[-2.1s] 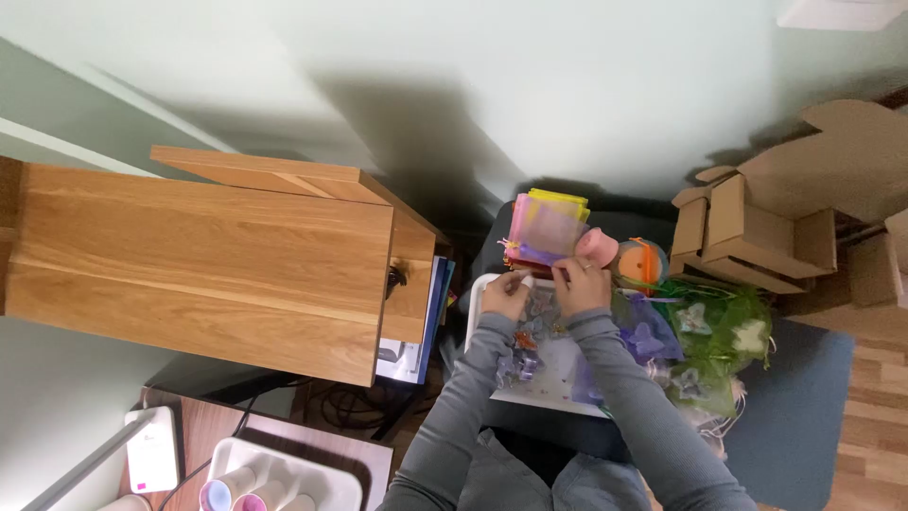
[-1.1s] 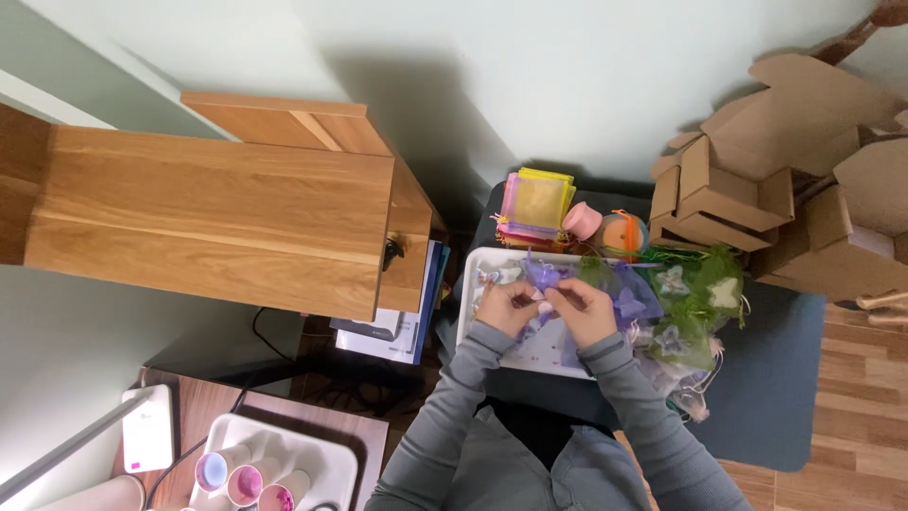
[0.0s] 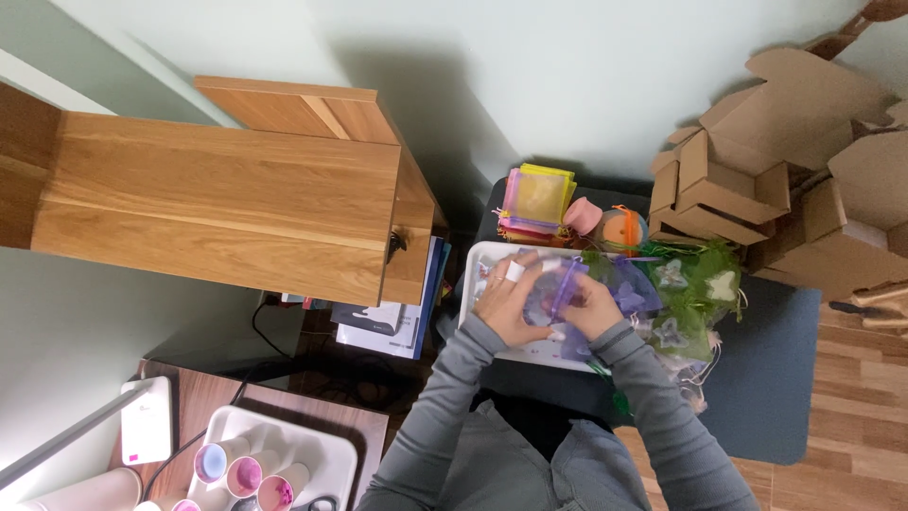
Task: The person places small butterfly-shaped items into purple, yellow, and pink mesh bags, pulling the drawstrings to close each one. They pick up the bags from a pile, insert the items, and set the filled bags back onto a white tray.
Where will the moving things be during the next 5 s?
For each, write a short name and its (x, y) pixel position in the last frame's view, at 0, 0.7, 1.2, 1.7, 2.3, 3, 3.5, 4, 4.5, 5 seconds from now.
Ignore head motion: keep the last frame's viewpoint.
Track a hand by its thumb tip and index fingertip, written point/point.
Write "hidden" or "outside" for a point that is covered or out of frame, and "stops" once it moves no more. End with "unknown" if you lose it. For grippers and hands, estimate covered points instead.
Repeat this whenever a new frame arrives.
purple mesh bag: (556, 291) (488, 281) (477, 285) (496, 283) (512, 282) (529, 283) (545, 289) (546, 289) (543, 278) (548, 275)
lavender butterfly piece: hidden hidden hidden (530, 301) (549, 274) (536, 281) hidden hidden hidden hidden
left hand: (556, 333)/(551, 263) (496, 305)/(473, 252) (489, 304)/(455, 253) (504, 308)/(476, 252) (517, 307)/(496, 250) (538, 298)/(515, 249) (548, 301)/(528, 259) (532, 273)/(532, 266) (511, 255)/(515, 252) (512, 248)/(524, 242)
right hand: (555, 307)/(552, 272) (534, 291)/(532, 277) (506, 330)/(497, 308) (525, 330)/(511, 312) (549, 291)/(551, 262) (537, 298)/(539, 288) (558, 281)/(561, 277) (567, 281)/(565, 270) (581, 283)/(576, 260) (602, 277)/(598, 259)

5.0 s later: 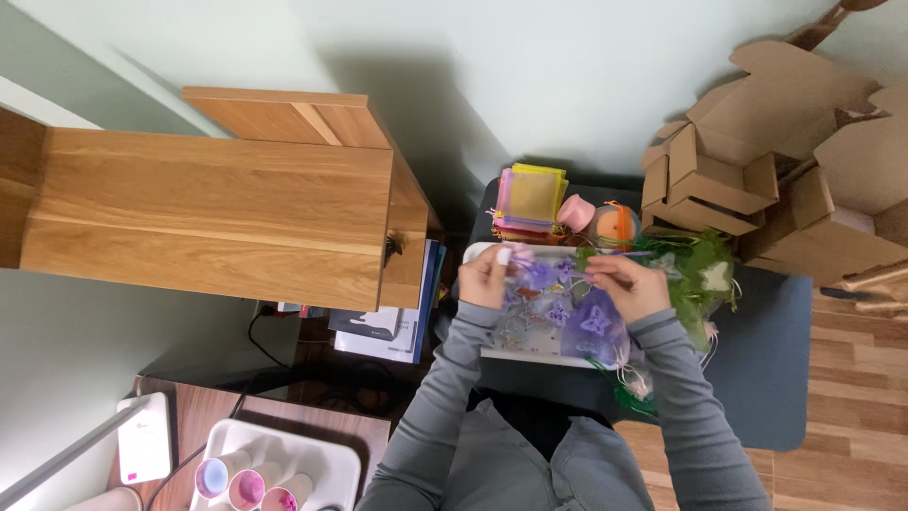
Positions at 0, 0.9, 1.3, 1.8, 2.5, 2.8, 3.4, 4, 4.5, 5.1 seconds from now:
purple mesh bag: (543, 277) (594, 281) (602, 268) (640, 274) (628, 263) stops
purple mesh bag: (529, 199) (529, 199) (529, 199) (529, 199) (529, 199) (529, 199) (529, 199) (533, 210) (557, 210) (550, 277)
lavender butterfly piece: hidden (590, 285) (601, 274) (641, 272) (627, 266) stops
left hand: (507, 251)/(519, 245) (575, 293)/(563, 275) (586, 281)/(584, 270) (579, 283)/(576, 263) (551, 305)/(545, 286) (535, 288)/(530, 264) (522, 252)/(514, 234) (522, 237)/(513, 236) (537, 242)/(519, 234) (563, 306)/(537, 233)
right hand: (598, 278)/(592, 260) (594, 275)/(595, 280) (617, 282)/(623, 264) (650, 275)/(667, 274) (604, 279)/(607, 271) (561, 288)/(558, 274) (538, 243)/(533, 227) (534, 237)/(538, 226) (569, 224)/(575, 221) (566, 278)/(563, 273)

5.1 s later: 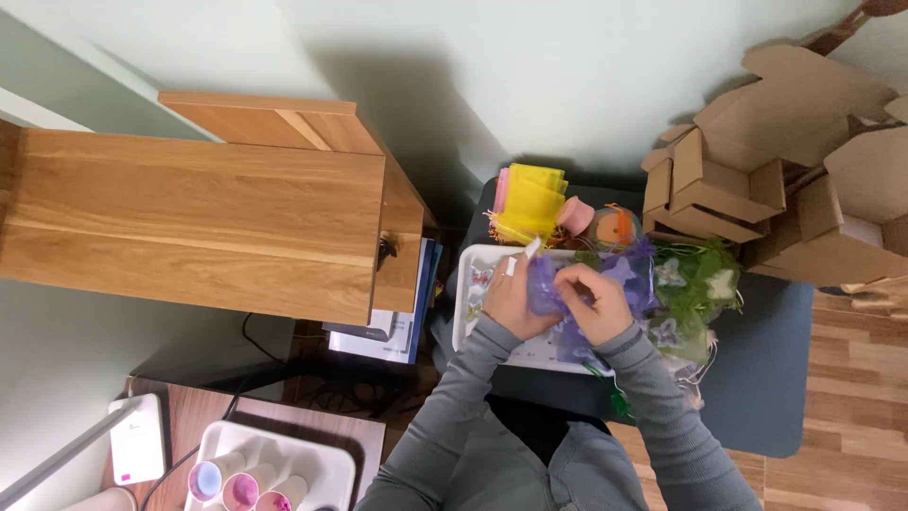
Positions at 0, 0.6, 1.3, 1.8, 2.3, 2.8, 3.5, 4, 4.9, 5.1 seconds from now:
purple mesh bag: (546, 285) (546, 305) (520, 302) (521, 296) (536, 310) (531, 297) (548, 302) (540, 291) (555, 297) (587, 290)
purple and white butterfly piece: hidden hidden (560, 312) (565, 285) (540, 310) (532, 301) hidden hidden hidden hidden
left hand: (559, 316)/(532, 241) (553, 334)/(541, 278) (527, 325)/(509, 281) (529, 322)/(509, 274) (549, 330)/(529, 277) (547, 315)/(526, 272) (534, 288)/(534, 284) (503, 276)/(507, 269) (534, 275)/(541, 264) (536, 261)/(532, 243)
right hand: (562, 287)/(559, 282) (545, 328)/(546, 302) (558, 335)/(571, 309) (564, 310)/(578, 282) (554, 333)/(540, 303) (546, 321)/(542, 302) (573, 292)/(570, 284) (597, 289)/(593, 275) (545, 314)/(546, 291) (570, 303)/(583, 273)

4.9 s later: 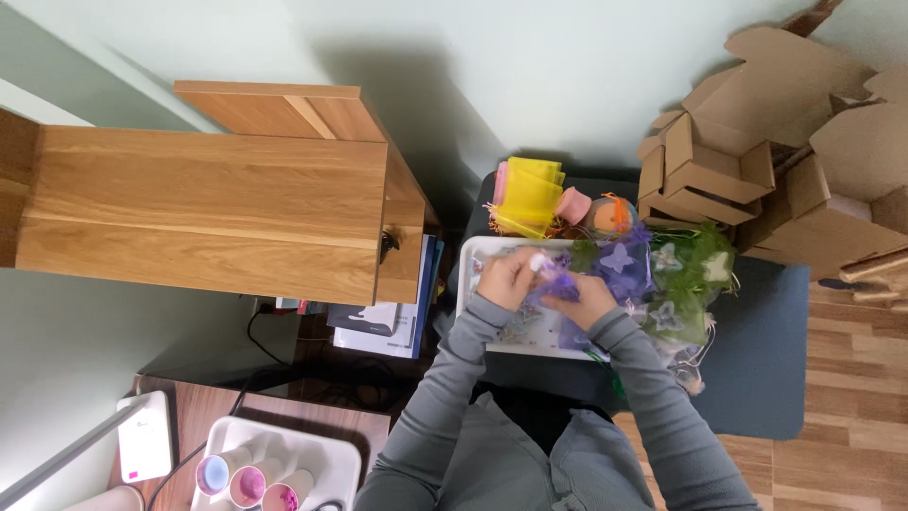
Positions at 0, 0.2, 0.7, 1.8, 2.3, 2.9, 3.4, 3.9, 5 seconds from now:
purple mesh bag: (555, 285) (586, 279) (648, 277) stops
yellow mesh bag: (526, 202) (526, 202) (526, 202) (526, 202) (522, 202) (525, 215) (531, 262) (541, 271) (501, 285)
left hand: (534, 262)/(541, 252) (535, 247)/(531, 230) (609, 297)/(620, 272) (533, 248)/(530, 230) (503, 238)/(483, 212) (511, 237)/(495, 228) (524, 267)/(519, 263) (539, 281)/(525, 264) (509, 306)/(490, 264)
right hand: (546, 304)/(546, 281) (570, 291)/(582, 262) (656, 280)/(660, 269) (580, 248)/(584, 231) (519, 240)/(523, 220) (539, 239)/(547, 233) (543, 274)/(552, 272) (562, 285)/(548, 277) (542, 311)/(543, 295)

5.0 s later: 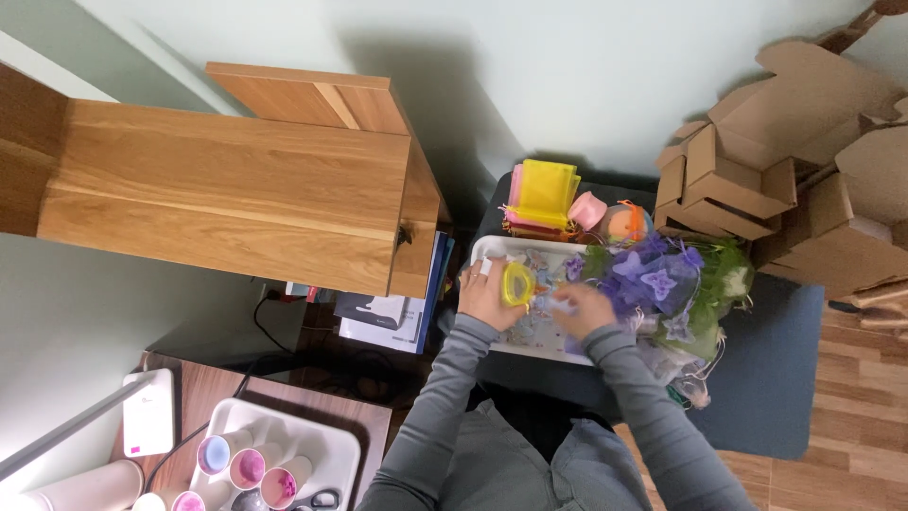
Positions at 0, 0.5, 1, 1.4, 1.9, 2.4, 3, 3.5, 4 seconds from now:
yellow mesh bag: (518, 284) (519, 289) (517, 287) (519, 286) (543, 287) (549, 294) (560, 295) (558, 285) (557, 276)
pale butterfly piece: hidden hidden hidden (550, 318) (563, 282) (553, 294) hidden hidden (552, 284)
left hand: (523, 306)/(507, 262) (525, 309)/(504, 261) (522, 305)/(506, 266) (526, 305)/(509, 264) (552, 309)/(536, 263) (564, 305)/(542, 256) (566, 293)/(551, 256) (550, 277)/(539, 253) (530, 261)/(531, 256)
right hand: (554, 313)/(556, 297) (542, 326)/(543, 300) (535, 327)/(547, 297) (547, 339)/(551, 302) (569, 304)/(566, 264) (559, 311)/(555, 291) (579, 288)/(580, 277) (585, 288)/(584, 279) (603, 281)/(599, 262)

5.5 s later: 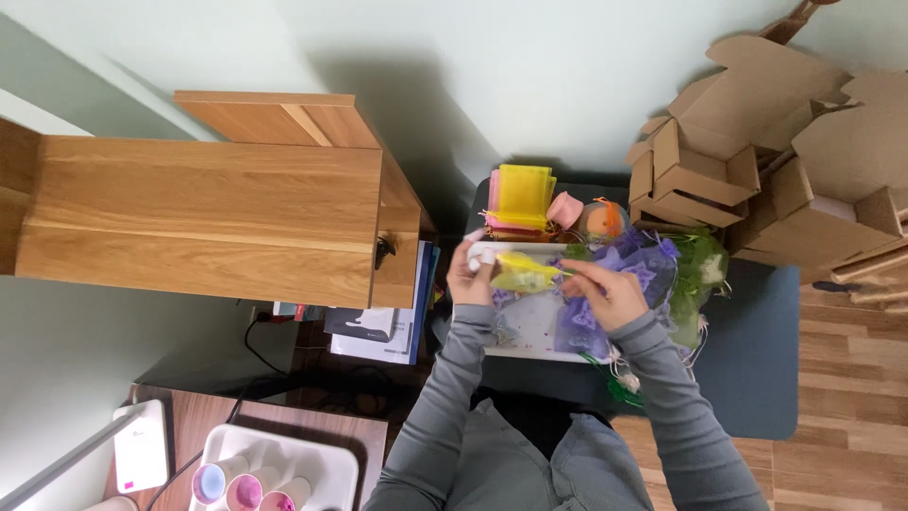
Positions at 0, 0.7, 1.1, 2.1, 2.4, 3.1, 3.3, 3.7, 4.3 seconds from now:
yellow mesh bag: (524, 273) (561, 298) (628, 284) stops
yellow mesh bag: (521, 196) (521, 196) (521, 196) (521, 196) (520, 195) (522, 212) (536, 225) (545, 265) (522, 267)
pale butterfly piece: (526, 281) hidden hidden (626, 296) stops
left hand: (491, 253)/(479, 233) (549, 274)/(544, 250) (532, 278)/(522, 259) (496, 240)/(487, 218) (492, 235)/(482, 218) (509, 233)/(503, 221) (535, 254)/(523, 237) (535, 284)/(530, 272) (506, 265)/(504, 262)
right hand: (578, 277)/(564, 261) (557, 315)/(554, 286) (620, 279)/(629, 265) (522, 230)/(518, 213) (522, 222)/(520, 223) (530, 223)/(536, 220) (532, 243)/(540, 243) (545, 274)/(542, 278) (520, 314)/(531, 276)

